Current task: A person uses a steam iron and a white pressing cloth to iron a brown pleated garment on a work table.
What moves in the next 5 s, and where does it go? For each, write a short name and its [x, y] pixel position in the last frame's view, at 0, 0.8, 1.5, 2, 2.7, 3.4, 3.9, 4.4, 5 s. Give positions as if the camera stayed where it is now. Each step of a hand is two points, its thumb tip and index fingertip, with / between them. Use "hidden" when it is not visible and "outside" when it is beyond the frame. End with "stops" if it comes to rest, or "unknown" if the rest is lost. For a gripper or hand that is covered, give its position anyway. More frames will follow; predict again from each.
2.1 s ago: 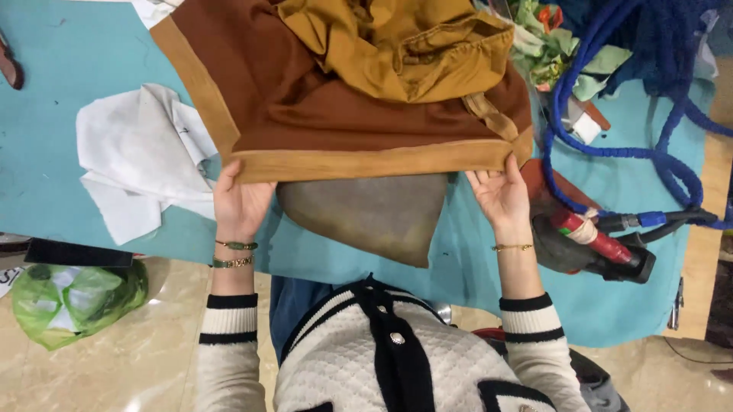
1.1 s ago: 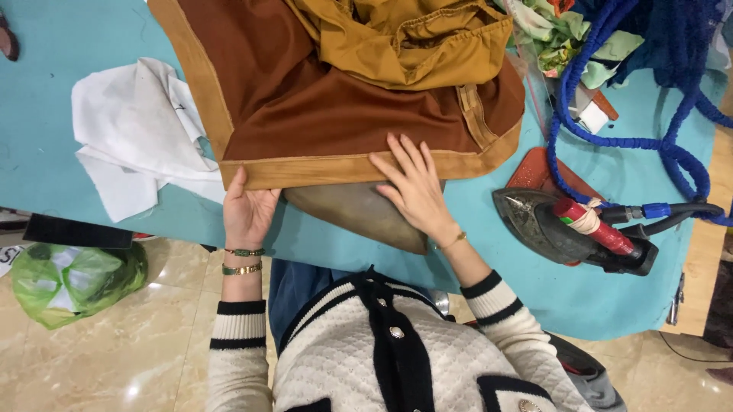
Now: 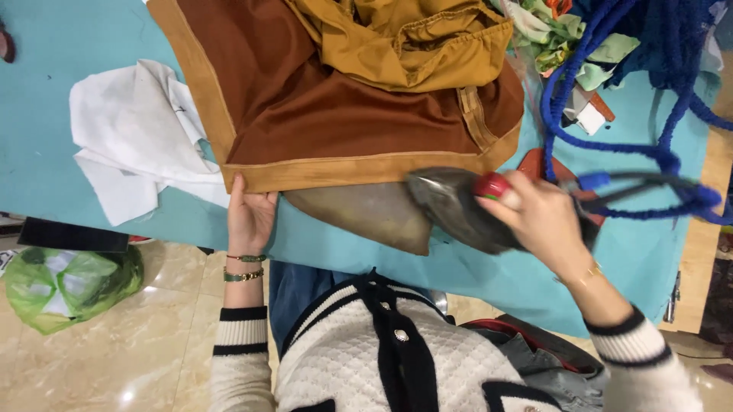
brown pleated skirt: [341, 86] [342, 82] [344, 89] [342, 84] [346, 80] [361, 93] [338, 75] [345, 56] [289, 40]
steam iron with red handle: [493, 209] [468, 184] [360, 178] [498, 190] [584, 220] [574, 224] stops
white pressing cloth: [140, 140] [140, 140] [140, 140] [140, 140] [140, 140] [140, 140] [108, 108] outside outside
left hand: [235, 170]/[248, 154] [222, 174]/[244, 150] [217, 176]/[239, 151] [215, 172]/[241, 148] [223, 172]/[243, 148] [321, 228]/[324, 211] [87, 158]/[85, 155] [222, 106]/[206, 106] [220, 50]/[216, 50]
right hand: [482, 205]/[506, 183] [446, 182]/[469, 157] [317, 184]/[339, 154] [483, 184]/[502, 163] [572, 190]/[590, 172] [348, 131]/[351, 93] [333, 61]/[324, 106] [300, 49]/[307, 41] outside

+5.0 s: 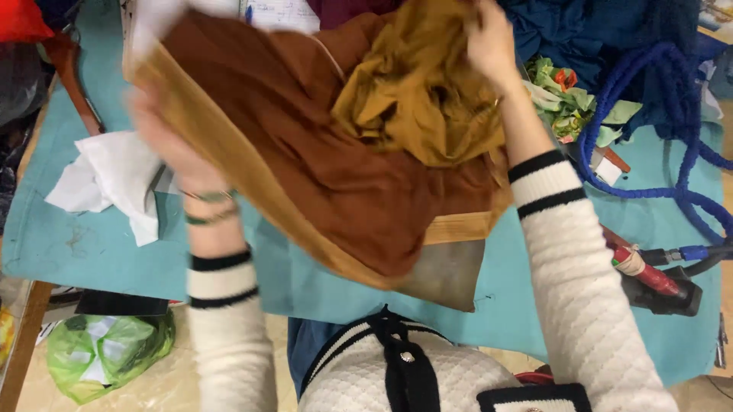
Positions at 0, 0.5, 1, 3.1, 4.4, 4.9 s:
brown pleated skirt: [349, 132] [365, 69] [323, 123] [336, 223] [293, 207] [302, 215]
left hand: [305, 150]/[302, 150] [460, 194]/[452, 185] [356, 212]/[358, 204] unknown
right hand: [472, 40]/[468, 32] [439, 60]/[439, 48] [384, 198]/[382, 165] [533, 141]/[502, 132] [388, 229]/[393, 230] [421, 161]/[426, 133]

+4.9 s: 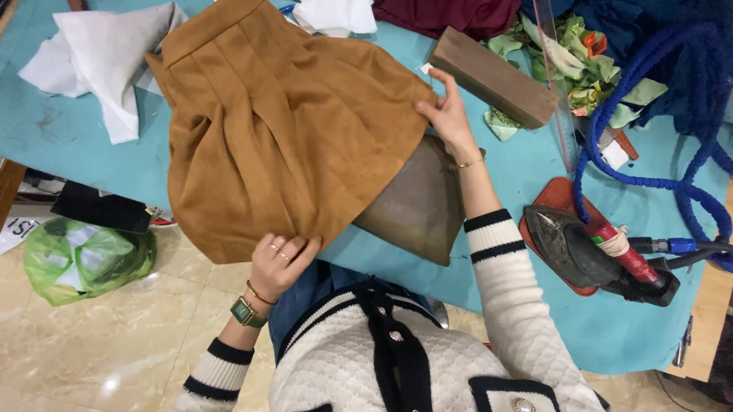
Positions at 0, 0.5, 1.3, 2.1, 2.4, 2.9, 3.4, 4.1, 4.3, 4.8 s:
brown pleated skirt: [286, 132] [317, 132] [345, 154] [333, 165] [333, 166] [332, 162] [328, 155] stops
left hand: [313, 238]/[317, 238] [314, 230]/[320, 227] [348, 170]/[336, 141] [259, 195]/[232, 206] [289, 136]/[251, 136] [250, 109]/[249, 113] [328, 163]/[326, 143] [370, 189]/[360, 181] [368, 180]/[356, 171] [399, 215]/[411, 189]
right hand: [422, 101]/[433, 73] [512, 111]/[527, 97] [434, 223]/[429, 215] [454, 243]/[456, 220] [471, 176]/[486, 160] [477, 160]/[483, 156] [459, 208]/[472, 198] [439, 223]/[445, 214] [439, 206]/[445, 204] [438, 219]/[457, 195]

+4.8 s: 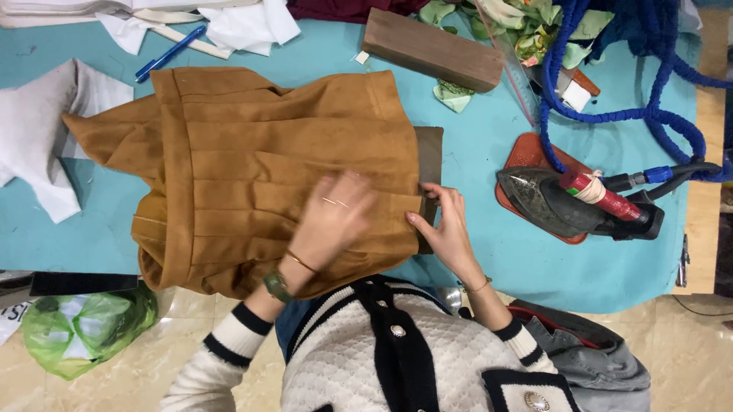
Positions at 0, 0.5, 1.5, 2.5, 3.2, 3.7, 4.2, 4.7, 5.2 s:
left hand: [367, 221]/[372, 192] [358, 216]/[365, 187] [313, 162]/[298, 150] [338, 167]/[326, 151] [209, 171]/[176, 145] [211, 169]/[170, 141] [326, 153]/[320, 130] [319, 149]/[313, 149] [321, 153]/[316, 151]
right hand: [408, 215]/[421, 186] [415, 207]/[420, 175] [397, 151]/[394, 149] [410, 159]/[408, 152] [383, 201]/[383, 163] [407, 189]/[408, 156] [402, 154]/[398, 129] [390, 147]/[393, 141] [386, 142]/[389, 137]

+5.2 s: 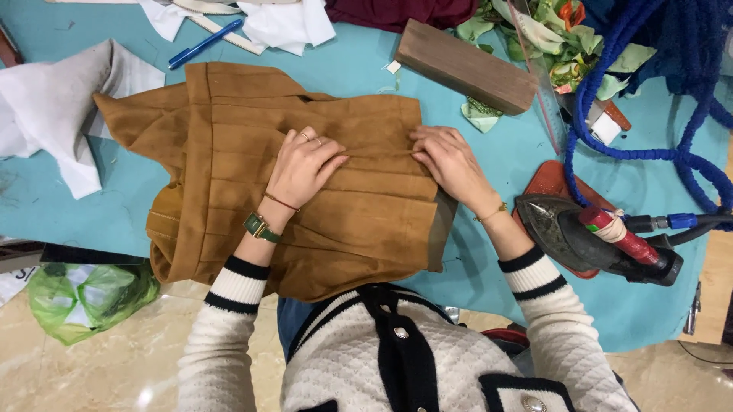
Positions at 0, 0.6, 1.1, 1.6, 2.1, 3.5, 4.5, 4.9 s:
left hand: [345, 159]/[340, 156] [343, 150]/[335, 125] [415, 196]/[416, 152] [353, 163]/[336, 126] [344, 167]/[329, 134] [395, 234]/[388, 193] [416, 211]/[389, 164] [423, 200]/[407, 155]
right hand: [411, 155]/[415, 150] [438, 127]/[436, 135] [445, 125]/[445, 112] [421, 161]/[433, 145] [428, 162]/[434, 171] [453, 168]/[451, 133] [436, 171]/[437, 140] [441, 183]/[444, 146]

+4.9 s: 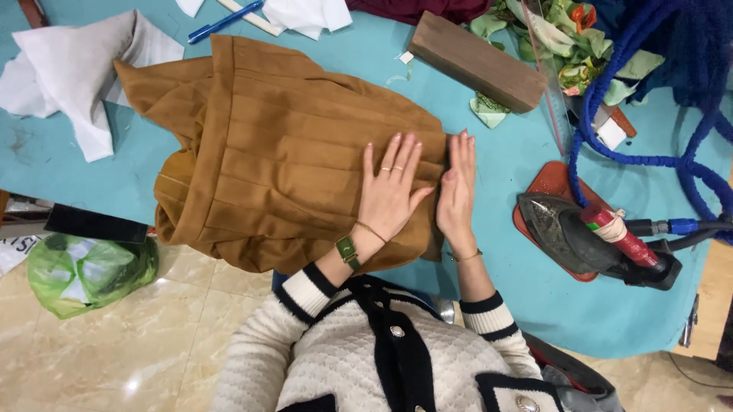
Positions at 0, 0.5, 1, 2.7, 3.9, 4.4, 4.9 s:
white pressing cloth: [82, 73] [82, 73] [95, 71] outside [458, 80] [501, 50] [433, 68]
left hand: [429, 189]/[416, 142] [360, 158]/[346, 117] [97, 102]/[73, 115] [426, 10]/outside [510, 46]/[481, 25] outside/[468, 4] [389, 25]/[383, 50]
right hand: [449, 170]/[454, 135] [430, 166]/[434, 135] [447, 171]/[453, 138] outside [488, 81]/[501, 80] [580, 25]/[582, 34] [514, 118]/[506, 123]

